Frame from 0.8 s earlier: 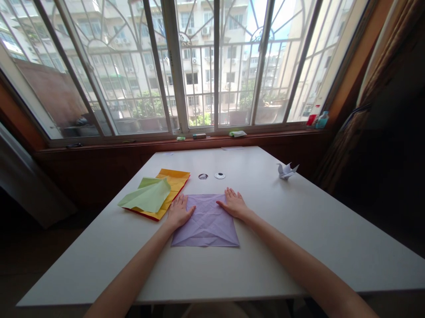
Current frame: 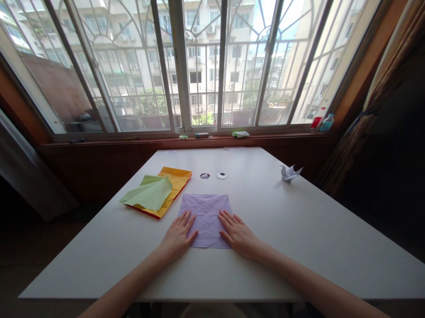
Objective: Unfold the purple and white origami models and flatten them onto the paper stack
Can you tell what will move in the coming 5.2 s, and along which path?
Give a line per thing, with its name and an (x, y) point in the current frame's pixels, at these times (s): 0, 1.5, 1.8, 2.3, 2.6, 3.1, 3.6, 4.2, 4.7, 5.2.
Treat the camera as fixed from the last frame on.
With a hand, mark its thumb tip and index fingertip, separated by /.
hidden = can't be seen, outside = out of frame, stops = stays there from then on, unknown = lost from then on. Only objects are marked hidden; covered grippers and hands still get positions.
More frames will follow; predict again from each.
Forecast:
purple origami paper sheet: (207, 220) (215, 223) (216, 219) (210, 206) (155, 178) (152, 188) (154, 186) (156, 188) (159, 186) (163, 183)
left hand: (197, 232)/(196, 215) (203, 276)/(210, 243) (197, 245)/(199, 225) (191, 204)/(190, 203) (143, 193)/(141, 192) (138, 191)/(121, 186) (170, 189)/(167, 186) (180, 185)/(176, 182) (187, 182)/(177, 178) (190, 180)/(192, 175)
right hand: (220, 232)/(217, 215) (223, 200)/(222, 196) (223, 196)/(225, 197) (225, 187)/(225, 187) (228, 189)/(227, 189) (228, 194)/(227, 194) (227, 196)/(226, 196) (228, 196)/(227, 197) (284, 180)/(285, 174) (290, 176)/(291, 171)

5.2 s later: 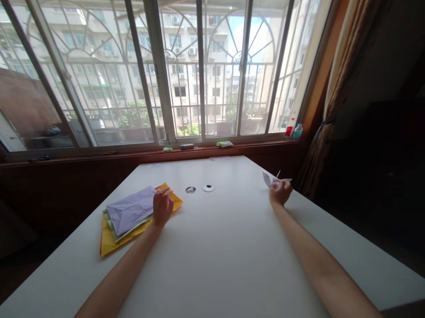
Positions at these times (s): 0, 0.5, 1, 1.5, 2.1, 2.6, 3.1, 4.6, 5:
white origami crane: (274, 183) (274, 179) (265, 180) (224, 198) (201, 213) (207, 211) (207, 251) (208, 215) (207, 213)
left hand: (170, 199)/(173, 192) (192, 222)/(201, 217) (189, 216)/(197, 213) (194, 217)/(195, 203) (200, 218)/(199, 220) (203, 223)/(205, 222) (189, 204)/(213, 219) (194, 209)/(205, 217) (205, 222)/(205, 226)
right hand: (273, 185)/(273, 180) (267, 185)/(270, 180) (266, 185)/(267, 181) (235, 196)/(236, 192) (210, 216)/(210, 210) (216, 209)/(218, 212) (211, 241)/(210, 243) (214, 210)/(213, 214) (215, 205)/(215, 208)

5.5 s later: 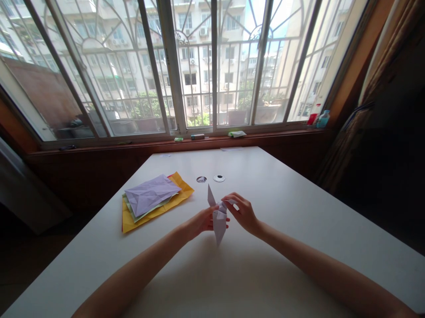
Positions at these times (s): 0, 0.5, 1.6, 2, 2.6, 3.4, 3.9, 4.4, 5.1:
white origami crane: (218, 218) (219, 218) (214, 215) (211, 216) (215, 217) (216, 218) (217, 233) (215, 226) (215, 220)
left hand: (218, 205)/(228, 213) (225, 215)/(227, 213) (212, 199)/(215, 199) (211, 201)/(213, 201) (214, 202)/(215, 203) (214, 203)/(215, 203) (216, 206)/(216, 206) (213, 199)/(218, 203) (209, 200)/(209, 202)
right hand: (226, 202)/(223, 202) (225, 195)/(223, 199) (221, 203)/(219, 204) (228, 195)/(224, 188) (231, 191)/(228, 191) (225, 194)/(223, 194) (220, 216)/(217, 215) (219, 207)/(218, 205) (217, 208)/(214, 206)

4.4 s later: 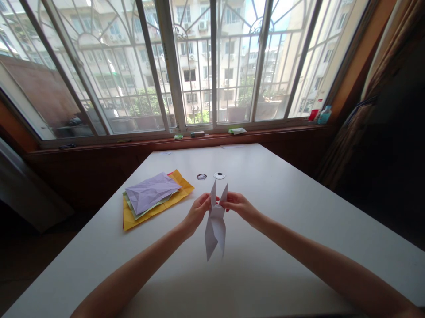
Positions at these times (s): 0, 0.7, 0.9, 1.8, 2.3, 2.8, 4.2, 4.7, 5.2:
white origami crane: (216, 223) (215, 217) (217, 217) (221, 210) (217, 204) (221, 210) (224, 194) (221, 195) (213, 189)
left hand: (214, 196)/(218, 200) (209, 197)/(209, 199) (213, 198)/(213, 200) (217, 202)/(221, 199) (214, 201)/(218, 206) (212, 207)/(221, 210) (214, 196)/(212, 199) (216, 197)/(220, 195) (208, 190)/(208, 190)
right hand: (220, 204)/(218, 202) (217, 205)/(215, 203) (218, 206)/(216, 203) (222, 203)/(220, 204) (228, 192)/(227, 192) (226, 203)/(229, 195) (233, 186)/(233, 186) (232, 189)/(231, 189) (230, 199)/(220, 198)

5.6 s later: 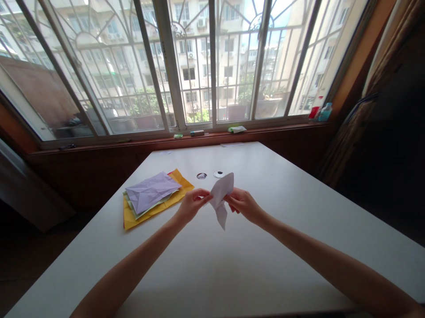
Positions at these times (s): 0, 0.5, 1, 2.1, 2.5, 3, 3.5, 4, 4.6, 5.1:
left hand: (214, 196)/(214, 196) (210, 192)/(210, 193) (206, 193)/(211, 192) (206, 194)/(211, 190) (207, 189)/(204, 188) (206, 192)/(209, 186) (207, 190)/(211, 185) (211, 192)/(217, 193) (215, 200)/(210, 197) (215, 202)/(219, 194)
right hand: (223, 196)/(225, 202) (220, 207)/(219, 206) (222, 207)/(220, 205) (220, 207)/(218, 200) (225, 195)/(229, 190) (225, 195)/(233, 197) (225, 195)/(224, 198) (222, 199)/(221, 202) (221, 200)/(223, 205) (224, 198)/(220, 200)

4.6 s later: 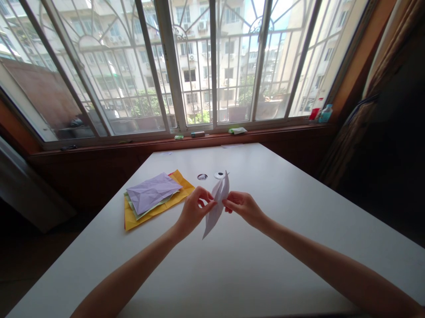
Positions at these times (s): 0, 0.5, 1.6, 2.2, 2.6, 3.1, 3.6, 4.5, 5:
white origami crane: (217, 202) (220, 199) (218, 201) (216, 203) (215, 202) (214, 203) (214, 201) (214, 197) (218, 193)
left hand: (216, 201)/(211, 198) (216, 203)/(220, 195) (209, 199)/(218, 195) (212, 200)/(217, 197) (210, 198)/(215, 194) (210, 198)/(215, 195) (208, 197)/(214, 193) (209, 194)/(208, 185) (209, 192)/(208, 185)
right hand: (222, 201)/(224, 206) (225, 199)/(221, 201) (226, 196)/(225, 199) (225, 200)/(223, 197) (222, 204)/(219, 199) (221, 207)/(219, 201) (221, 204)/(223, 203) (224, 202)/(223, 187) (230, 189)/(230, 185)

